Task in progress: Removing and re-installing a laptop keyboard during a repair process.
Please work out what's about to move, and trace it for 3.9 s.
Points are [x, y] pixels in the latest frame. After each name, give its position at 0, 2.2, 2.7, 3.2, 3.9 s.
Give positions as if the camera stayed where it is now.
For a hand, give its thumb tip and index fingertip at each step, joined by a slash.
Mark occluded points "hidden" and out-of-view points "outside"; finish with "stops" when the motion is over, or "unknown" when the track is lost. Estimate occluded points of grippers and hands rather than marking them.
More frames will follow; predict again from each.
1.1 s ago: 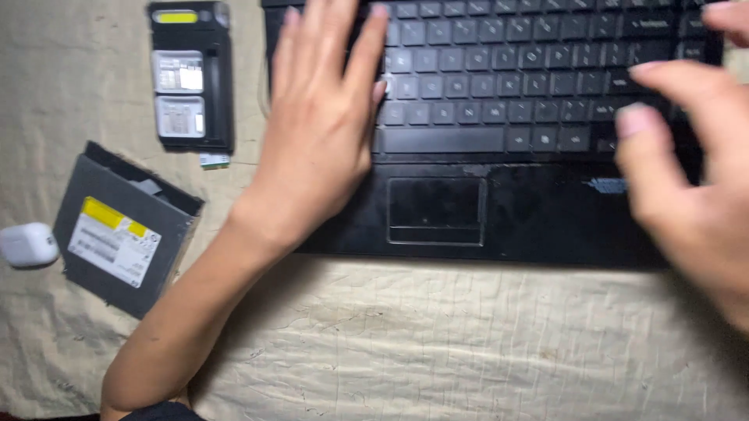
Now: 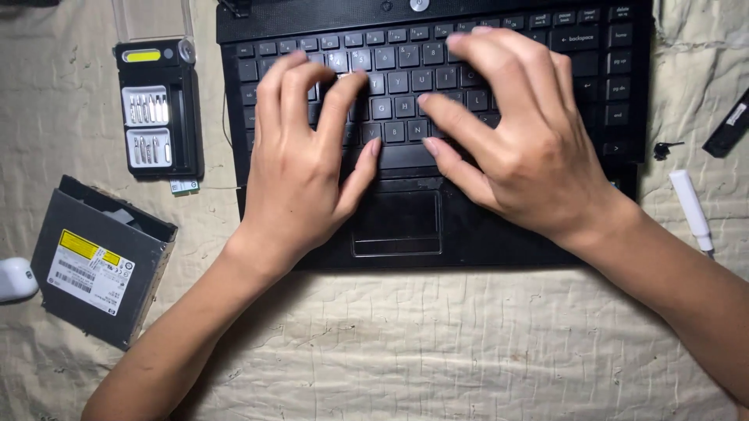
left hand: [374, 132]/[356, 75] [377, 142]/[342, 80] [378, 139]/[375, 92] [395, 148]/[381, 123] [399, 149]/[401, 131]

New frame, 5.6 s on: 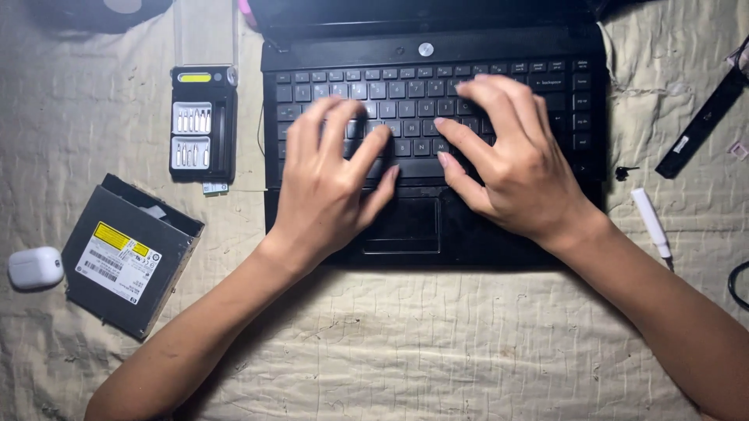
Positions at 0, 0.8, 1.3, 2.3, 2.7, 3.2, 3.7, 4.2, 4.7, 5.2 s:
left hand: [395, 163]/[384, 130] [383, 149]/[323, 115] [374, 145]/[371, 132] [386, 154]/[355, 133] [383, 156]/[375, 112] [381, 150]/[323, 105] [378, 155]/[373, 116] [404, 163]/[393, 123] [400, 162]/[420, 121] [402, 167]/[388, 124]
right hand: [441, 152]/[441, 120] [453, 133]/[477, 123] [461, 128]/[454, 115] [456, 135]/[472, 125] [463, 134]/[467, 91] [463, 134]/[475, 103] [459, 134]/[476, 87] [456, 140]/[445, 118] [439, 146]/[444, 120] [421, 161]/[456, 80]

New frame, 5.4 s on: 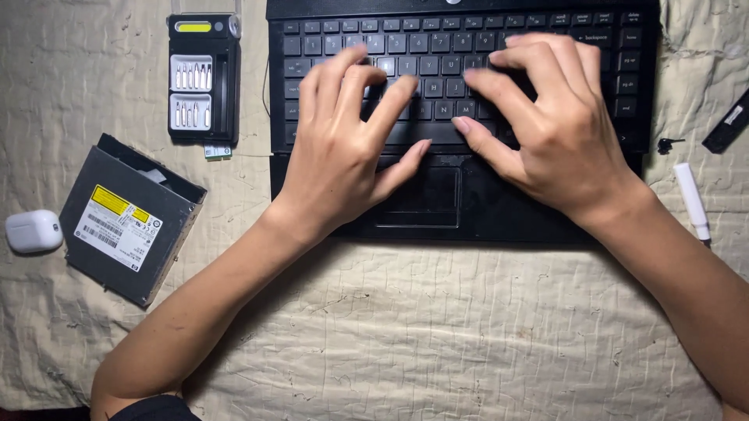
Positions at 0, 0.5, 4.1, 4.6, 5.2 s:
left hand: [429, 136]/[409, 81] [431, 133]/[389, 55] [419, 133]/[396, 64] [436, 146]/[422, 93] [446, 153]/[482, 147]

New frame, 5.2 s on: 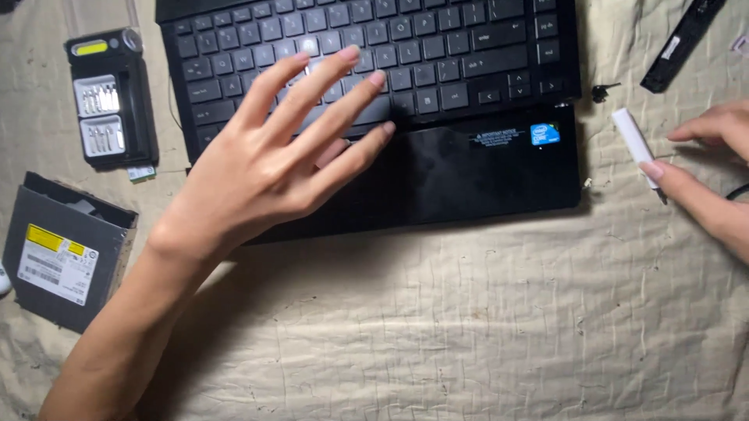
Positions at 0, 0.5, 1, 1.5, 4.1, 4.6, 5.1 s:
black laptop palm rest cover: [389, 178] [390, 183] [388, 182] [389, 181] hidden [245, 136] [287, 111]
white precision screwdriver: [638, 151] [640, 150] [642, 148] [638, 146] [467, 75] [390, 48] [365, 21]
left hand: [351, 133]/[389, 121] [418, 244]/[421, 148] [393, 209]/[425, 169] [407, 209]/[418, 166] unknown
right hand: [652, 167]/[675, 142] [630, 159]/[649, 145] [628, 163]/[650, 142] [631, 165]/[650, 141] [493, 96]/[474, 85] [407, 46]/[412, 49] [362, 22]/[377, 53]

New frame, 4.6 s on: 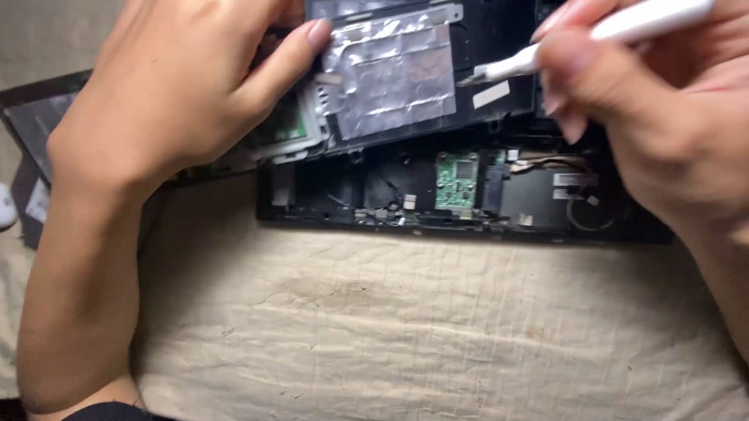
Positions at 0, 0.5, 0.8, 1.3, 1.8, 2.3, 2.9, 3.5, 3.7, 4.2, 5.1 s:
black laptop palm rest cover: [310, 99] [365, 77] [400, 63] [397, 60] [393, 60] [392, 57] [394, 59] [398, 61] stops
white precision screwdriver: [603, 33] outside [538, 35] [520, 51] [502, 82] [490, 106] [489, 125] [584, 43] [557, 48] [518, 51] [546, 57]
right hand: [555, 32]/[550, 35] outside/[497, 32] [465, 29]/[494, 30] [458, 40]/[471, 38] [446, 66]/[461, 66] [442, 89]/[454, 88] [438, 109]/[456, 110] [522, 23]/[539, 28] [497, 31]/[514, 31] [457, 38]/[478, 40] [492, 32]/[511, 45]

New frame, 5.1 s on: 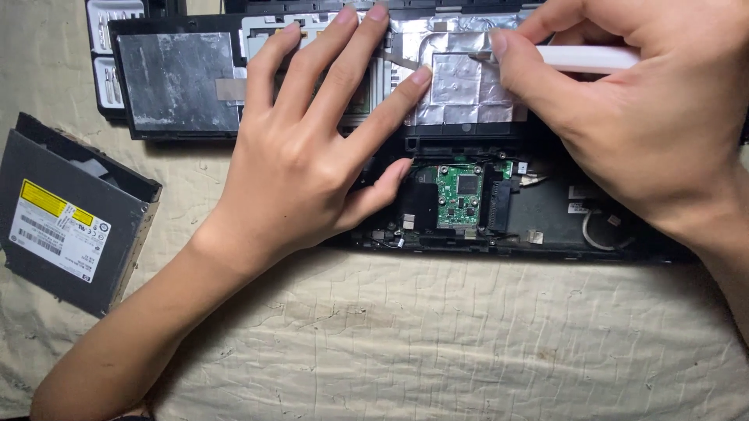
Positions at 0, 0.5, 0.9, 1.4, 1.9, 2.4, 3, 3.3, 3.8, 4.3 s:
white precision screwdriver: [564, 58] [567, 61] [609, 56] [557, 105] [534, 127] [530, 161] [614, 95] [606, 88] [635, 84] [644, 92]
right hand: [499, 30]/[522, 45] [503, 37]/[531, 39] [551, 40]/[541, 32] [515, 83]/[514, 61] [500, 93]/[506, 87] [491, 128]/[496, 120] [552, 103]/[545, 85] [534, 81]/[541, 86] [567, 77]/[584, 88] [576, 83]/[593, 92]

